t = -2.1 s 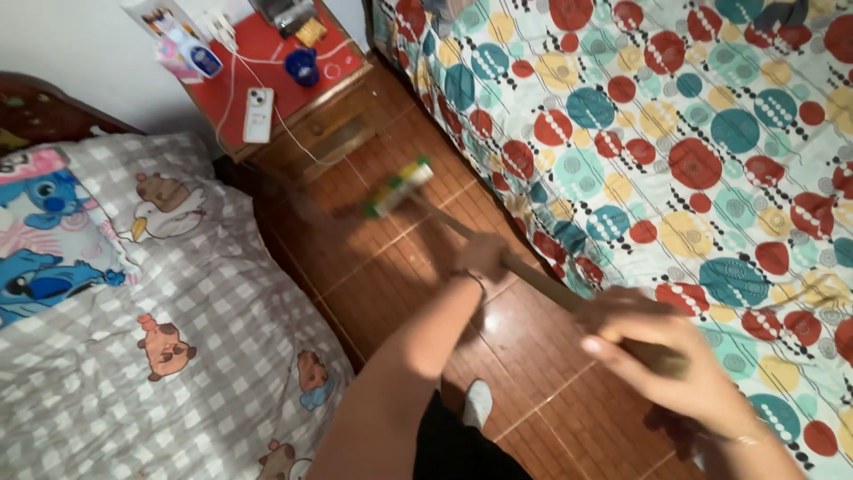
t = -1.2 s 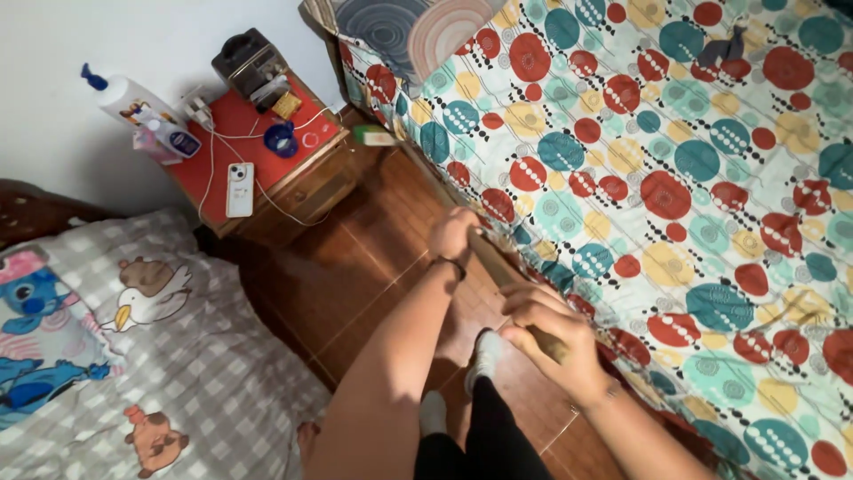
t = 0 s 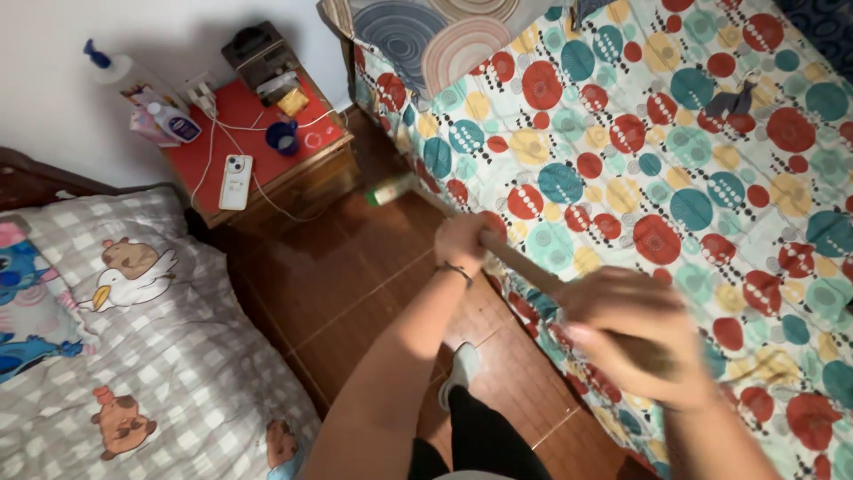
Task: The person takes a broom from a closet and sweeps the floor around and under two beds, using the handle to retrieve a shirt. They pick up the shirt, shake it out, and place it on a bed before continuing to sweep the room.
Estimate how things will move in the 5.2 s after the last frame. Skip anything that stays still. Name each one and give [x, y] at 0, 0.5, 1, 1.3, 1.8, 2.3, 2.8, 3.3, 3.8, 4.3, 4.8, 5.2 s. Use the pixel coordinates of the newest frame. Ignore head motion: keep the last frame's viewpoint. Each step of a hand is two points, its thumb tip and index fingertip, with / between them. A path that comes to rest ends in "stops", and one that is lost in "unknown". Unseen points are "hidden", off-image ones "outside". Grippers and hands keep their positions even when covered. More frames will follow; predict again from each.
green and yellow broom with wooden handle: [493, 245] [464, 335] [353, 389] [365, 465] [288, 434] [338, 476] outside outside outside outside [430, 389] [410, 361]
left hand: [489, 233]/[489, 230] [467, 317]/[468, 314] [371, 345]/[370, 339] [406, 423]/[401, 415] [327, 379]/[320, 380] [357, 425]/[351, 419] outside/[500, 470] outside/[449, 476] outside outside [441, 347]/[446, 344] [418, 325]/[426, 327]
right hand: [567, 322]/[573, 326] [511, 411]/[527, 431] outside outside outside outside outside outside outside outside outside outside

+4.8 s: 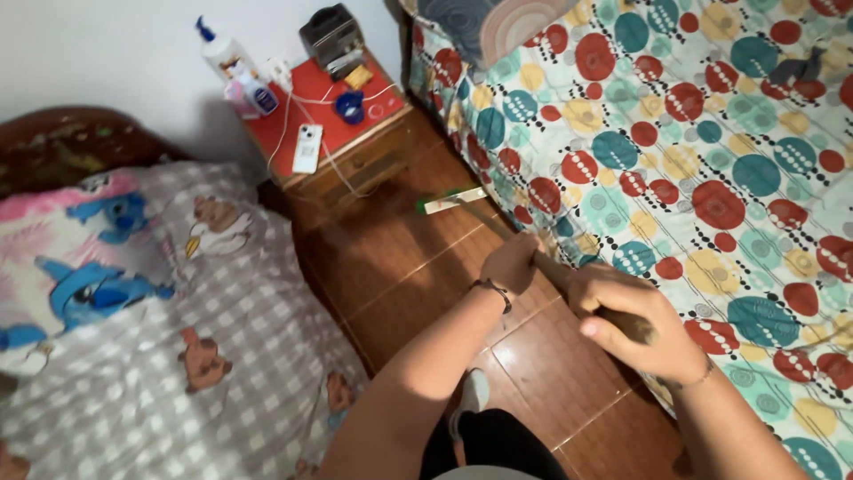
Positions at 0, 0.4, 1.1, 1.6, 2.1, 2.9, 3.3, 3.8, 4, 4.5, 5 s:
green and yellow broom with wooden handle: [541, 260] [514, 251] [472, 275] [457, 269] [472, 239] [475, 281] [483, 296] [509, 351] [517, 372] [477, 322] [438, 274]
left hand: [535, 254]/[539, 252] [505, 249]/[511, 252] [479, 312]/[481, 316] [451, 302]/[456, 301] [456, 278]/[467, 272] [459, 319]/[472, 322] [472, 328]/[488, 325] [491, 398]/[508, 390] [501, 428]/[515, 417] [463, 367]/[469, 372] [415, 310]/[415, 311]
right hand: [577, 326]/[595, 322] [598, 311]/[621, 321] [465, 451]/[467, 454] [428, 364]/[431, 370] [454, 284]/[451, 292] [451, 346]/[449, 357] [453, 398]/[456, 406] outside outside outside [365, 388]/[369, 386]

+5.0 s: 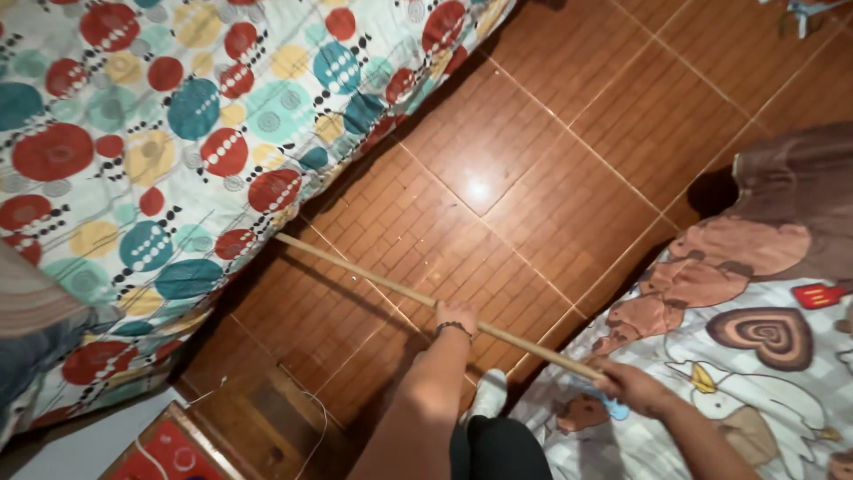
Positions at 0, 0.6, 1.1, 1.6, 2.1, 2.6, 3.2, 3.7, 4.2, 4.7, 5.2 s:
green and yellow broom with wooden handle: [416, 296] [377, 246] [359, 213] [375, 230] [416, 252] [461, 253] [650, 245] [794, 286] [802, 249] [718, 252] [816, 298]
dark purple shirt: hidden hidden hidden hidden hidden hidden [399, 269] [518, 318] [490, 315] [523, 275] [511, 203]
left hand: [470, 317]/[471, 314] [406, 263]/[408, 256] [372, 253]/[370, 228] [393, 261]/[398, 241] [445, 285]/[450, 271] [506, 280]/[511, 261] [691, 251]/[696, 231] [832, 244]/[852, 226] [681, 224]/[649, 199] [631, 226]/[607, 207] [692, 250]/[666, 224]
right hand: [592, 384]/[588, 376] [450, 294]/[461, 296] [381, 230]/[385, 230] [412, 260]/[411, 249] [493, 326]/[486, 300] [605, 343]/[590, 313] outside unknown

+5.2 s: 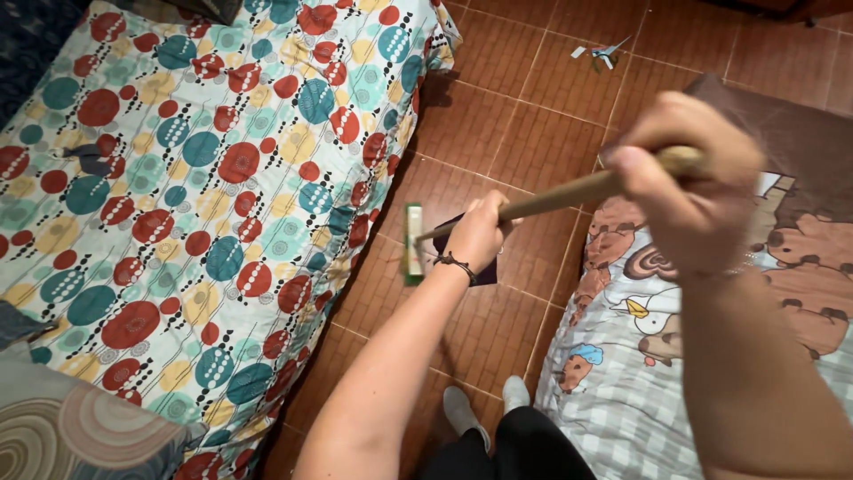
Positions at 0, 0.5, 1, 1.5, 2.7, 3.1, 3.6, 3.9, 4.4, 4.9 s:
green and yellow broom with wooden handle: [514, 209] [469, 250] [463, 264] [427, 253] [446, 222] [464, 212] [554, 199] [586, 181] [549, 182] [576, 176]
left hand: [519, 217]/[503, 209] [517, 257]/[519, 251] [510, 273]/[512, 271] [451, 260]/[449, 258] [460, 236]/[465, 225] [488, 231]/[493, 211] [536, 213]/[533, 200] [564, 197]/[559, 188] [532, 199]/[531, 186] [556, 195]/[556, 185]
right hand: [624, 154]/[627, 167] [633, 279]/[642, 282] [581, 303]/[583, 300] [490, 278]/[494, 280] [499, 245]/[495, 245] [558, 238]/[552, 231] [686, 170]/[672, 163] [746, 117]/[741, 113] [670, 141]/[661, 164] [756, 117]/[737, 143]

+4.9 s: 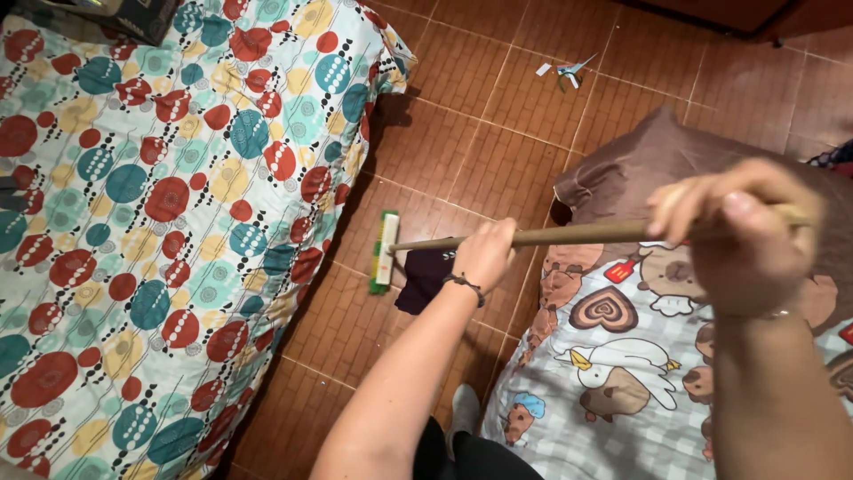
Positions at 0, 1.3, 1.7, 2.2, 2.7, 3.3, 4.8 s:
green and yellow broom with wooden handle: [525, 237] [375, 248] [337, 205] [422, 193] [444, 181] [559, 146] [545, 157]
grey slip-on shoe: hidden hidden hidden hidden hidden [417, 117] [516, 107]
left hand: [509, 245]/[507, 233] [363, 245]/[362, 241] [359, 223]/[353, 205] [428, 211]/[438, 198] [459, 206]/[465, 183] [543, 170]/[541, 145] [532, 179]/[529, 170]
right hand: [739, 201]/[713, 225] [392, 248]/[401, 257] [364, 219]/[375, 234] [465, 218]/[473, 227] [544, 213]/[544, 212] [718, 106]/[714, 103] [718, 45]/[704, 97]

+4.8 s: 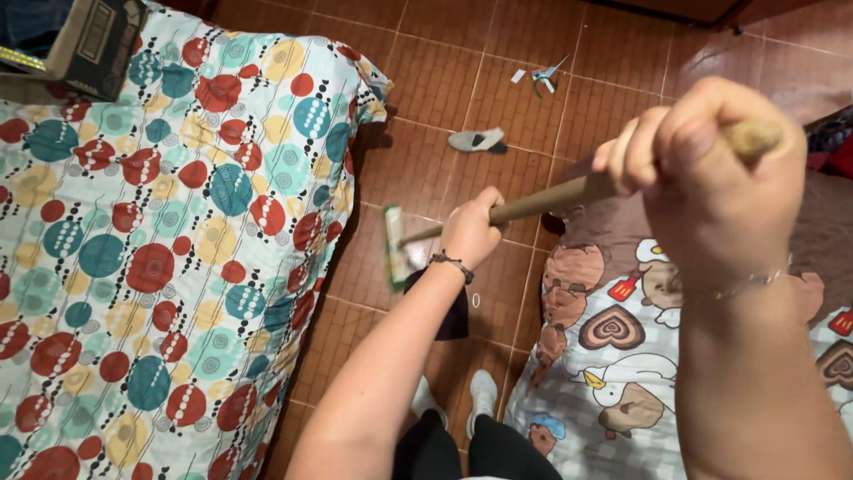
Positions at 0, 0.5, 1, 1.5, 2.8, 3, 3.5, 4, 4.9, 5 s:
green and yellow broom with wooden handle: [507, 212] [484, 226] [460, 241] [448, 264] [449, 282] [451, 268] [484, 206] [595, 169] [562, 181] [562, 181]
dark purple shirt: [446, 307] [432, 291] [459, 266] stops
left hand: [500, 219]/[497, 210] [477, 231]/[479, 228] [461, 249]/[449, 248] [458, 267]/[451, 274] [454, 285]/[443, 288] [451, 268]/[440, 268] [485, 212]/[474, 198] [543, 206]/[546, 203] [468, 232]/[478, 224] [465, 236]/[473, 226]
right hand: [677, 128]/[668, 176] [569, 142]/[579, 187] [619, 141]/[601, 187] [513, 223]/[527, 250] [520, 312]/[566, 337] [568, 294]/[593, 330] [632, 234]/[623, 219] [813, 140]/[803, 144] [516, 246]/[514, 247] [509, 251]/[509, 251]

